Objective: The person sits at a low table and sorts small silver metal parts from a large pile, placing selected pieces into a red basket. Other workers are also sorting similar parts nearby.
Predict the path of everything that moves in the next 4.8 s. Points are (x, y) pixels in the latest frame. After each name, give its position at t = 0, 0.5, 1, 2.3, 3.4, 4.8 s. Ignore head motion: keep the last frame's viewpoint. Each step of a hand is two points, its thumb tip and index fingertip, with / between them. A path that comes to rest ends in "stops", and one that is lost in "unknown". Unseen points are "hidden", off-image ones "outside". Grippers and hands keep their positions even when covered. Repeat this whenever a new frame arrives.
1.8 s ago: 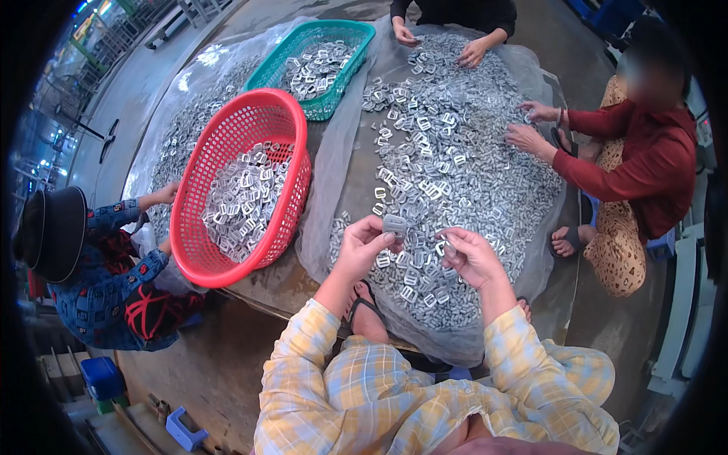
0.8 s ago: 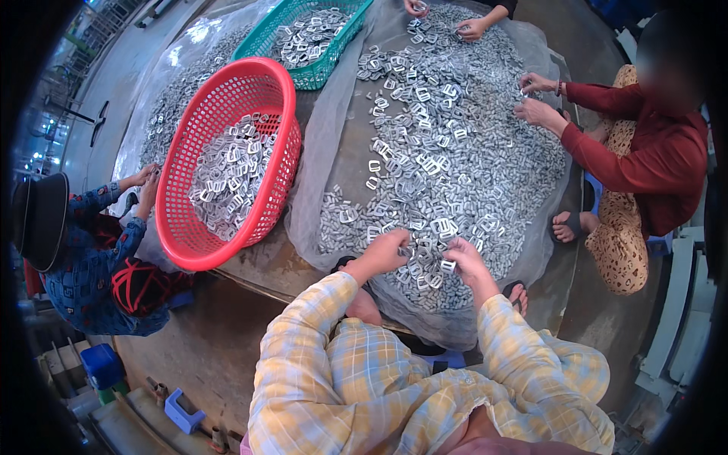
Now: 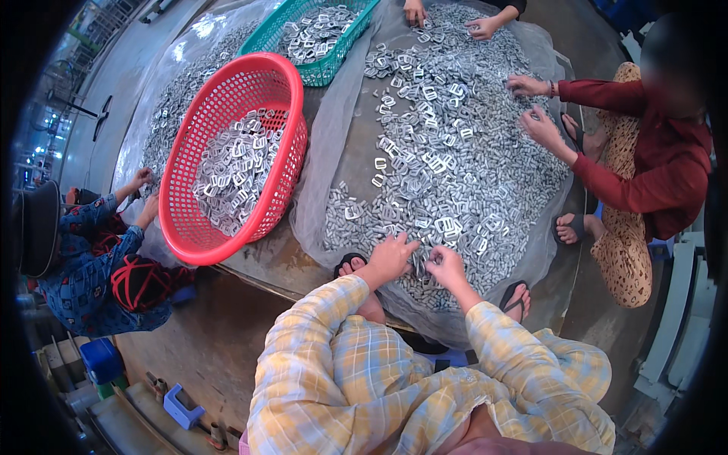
handful of silver metal buckles: (403, 250) (400, 251) (374, 223) hidden hidden hidden
handful of silver metal buckles: hidden hidden (428, 260) (425, 272) (440, 275) (407, 253)
left hand: (407, 272)/(418, 242) (399, 224)/(410, 236) (377, 215)/(383, 219) (402, 265)/(410, 247) (409, 278)/(413, 261) (416, 249)/(420, 233)
right hand: (427, 264)/(433, 258) (416, 282)/(423, 252) (429, 271)/(434, 260) (424, 277)/(436, 250) (440, 282)/(447, 268) (427, 224)/(419, 221)

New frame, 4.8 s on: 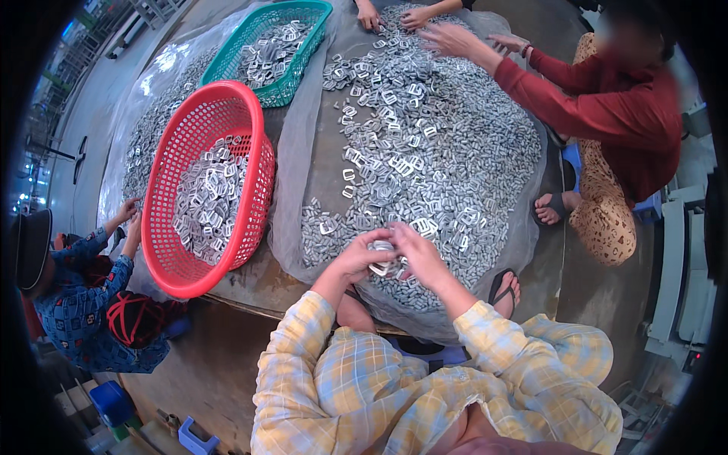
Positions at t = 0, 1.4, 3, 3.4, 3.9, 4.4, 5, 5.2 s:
handful of silver metal buckles: hidden (462, 234) (438, 267) (420, 259) (367, 244) hidden hidden hidden
left hand: (394, 253)/(396, 236) (369, 263)/(386, 252) (393, 264)/(393, 254) (373, 233)/(382, 241) (351, 221)/(371, 229) (204, 193)/(175, 191) (323, 206)/(318, 190) (348, 222)/(339, 205)
right hand: (399, 227)/(394, 225) (460, 214)/(462, 225) (425, 268)/(428, 266) (416, 250)/(412, 251) (388, 243)/(395, 219) (487, 214)/(495, 204) (477, 197)/(475, 185) (473, 201)/(473, 190)

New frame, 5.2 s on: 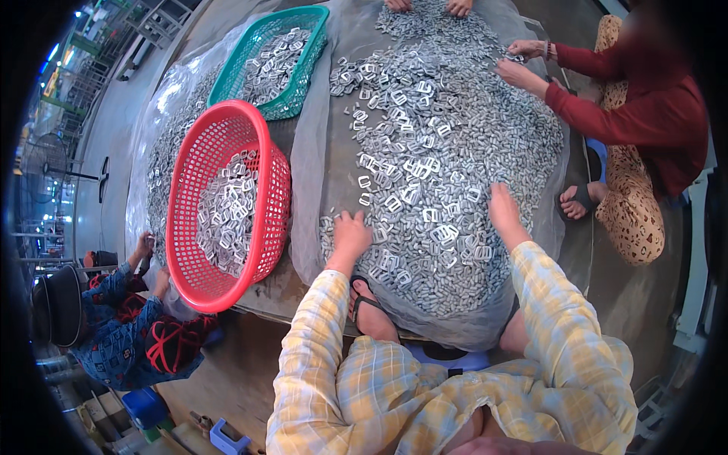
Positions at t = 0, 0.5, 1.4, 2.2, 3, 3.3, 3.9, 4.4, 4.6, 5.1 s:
handful of silver metal buckles: (503, 202) (496, 200) hidden (478, 210) (458, 208) (470, 199) (461, 214) (426, 244) stops
handful of silver metal buckles: hidden hidden hidden (424, 245) (414, 243) (396, 241) (368, 224) hidden hidden hidden
left hand: (368, 229)/(358, 213) (382, 240)/(388, 225) (428, 233)/(443, 217) (427, 251)/(425, 242) (423, 249)/(421, 243) (408, 247)/(405, 243) (373, 230)/(370, 221) (390, 270)/(382, 242) (397, 283)/(396, 252) (382, 248)/(385, 246)
right hand: (495, 199)/(494, 188) (496, 193)/(496, 196) (469, 199)/(476, 189) (475, 195)/(472, 192) (455, 222)/(456, 202) (464, 202)/(466, 199) (460, 223)/(464, 215) (426, 254)/(421, 238) (413, 276)/(410, 257) (423, 244)/(422, 242)

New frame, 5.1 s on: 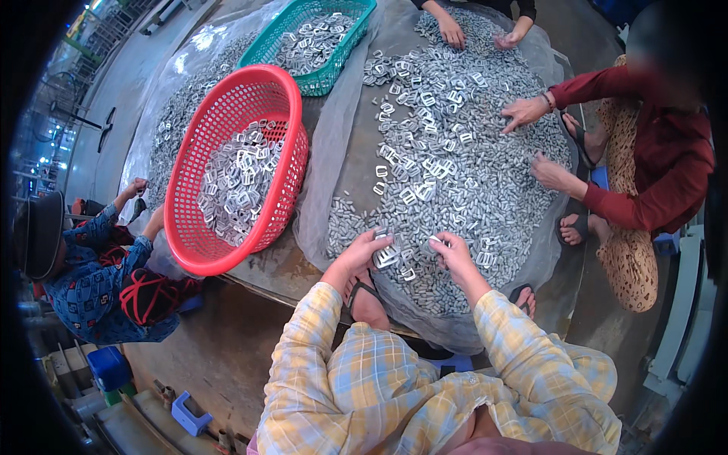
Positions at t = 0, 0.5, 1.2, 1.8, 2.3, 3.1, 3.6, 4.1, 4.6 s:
handful of silver metal buckles: (437, 242) (432, 248) (433, 263) (412, 265) (441, 247) (437, 251) (441, 256) hidden hidden
handful of silver metal buckles: (384, 253) (391, 248) (396, 247) (388, 250) (406, 267) (404, 263) (402, 260) hidden hidden
left hand: (389, 239)/(392, 238) (402, 247)/(400, 245) (405, 252)/(400, 245) (390, 264)/(384, 244) (407, 275)/(401, 257) (404, 274)/(408, 257) (401, 272)/(401, 254) (285, 170)/(264, 157) (419, 275)/(424, 263)
right hand: (429, 243)/(428, 240) (428, 249)/(428, 247) (426, 253)/(425, 256) (411, 280)/(412, 255) (439, 243)/(440, 243) (436, 263)/(440, 246) (439, 268)/(446, 254) (456, 279)/(454, 271) (444, 283)/(447, 274)

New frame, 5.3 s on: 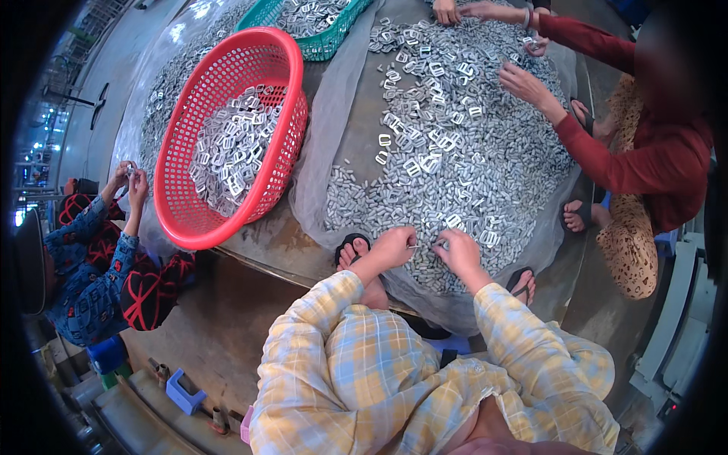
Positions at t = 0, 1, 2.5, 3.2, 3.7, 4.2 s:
handful of silver metal buckles: (440, 243) (408, 227) hidden hidden hidden hidden
handful of silver metal buckles: hidden hidden (499, 213) (478, 212) (473, 222) (467, 234)
left hand: (409, 253)/(410, 245) (400, 193)/(433, 205) (381, 197)/(395, 179) (427, 217)/(453, 206) (420, 243)/(437, 237) (404, 234)/(422, 219)
right hand: (436, 251)/(442, 239) (405, 237)/(407, 216) (503, 210)/(499, 208) (473, 217)/(480, 214) (512, 230)/(521, 209) (472, 241)/(471, 228)

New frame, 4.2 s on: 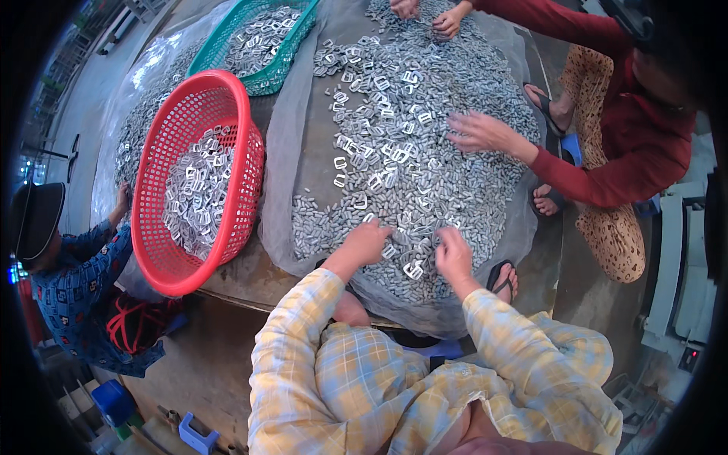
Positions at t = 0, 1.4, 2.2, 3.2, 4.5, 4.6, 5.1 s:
handful of silver metal buckles: (436, 240) (447, 238) (450, 224) (452, 228) (419, 243) (416, 244) (410, 232)
left hand: (373, 251)/(390, 233) (357, 236)/(351, 217) (375, 248)/(378, 233) (403, 264)/(409, 249) (389, 245)/(386, 219) (396, 250)/(394, 226) (390, 236)/(383, 227)
right hand: (442, 246)/(439, 234) (444, 241)/(450, 228) (448, 228)/(452, 224) (446, 231)/(454, 228) (413, 223)/(411, 222) (412, 224)/(410, 222) (406, 233)/(409, 223)

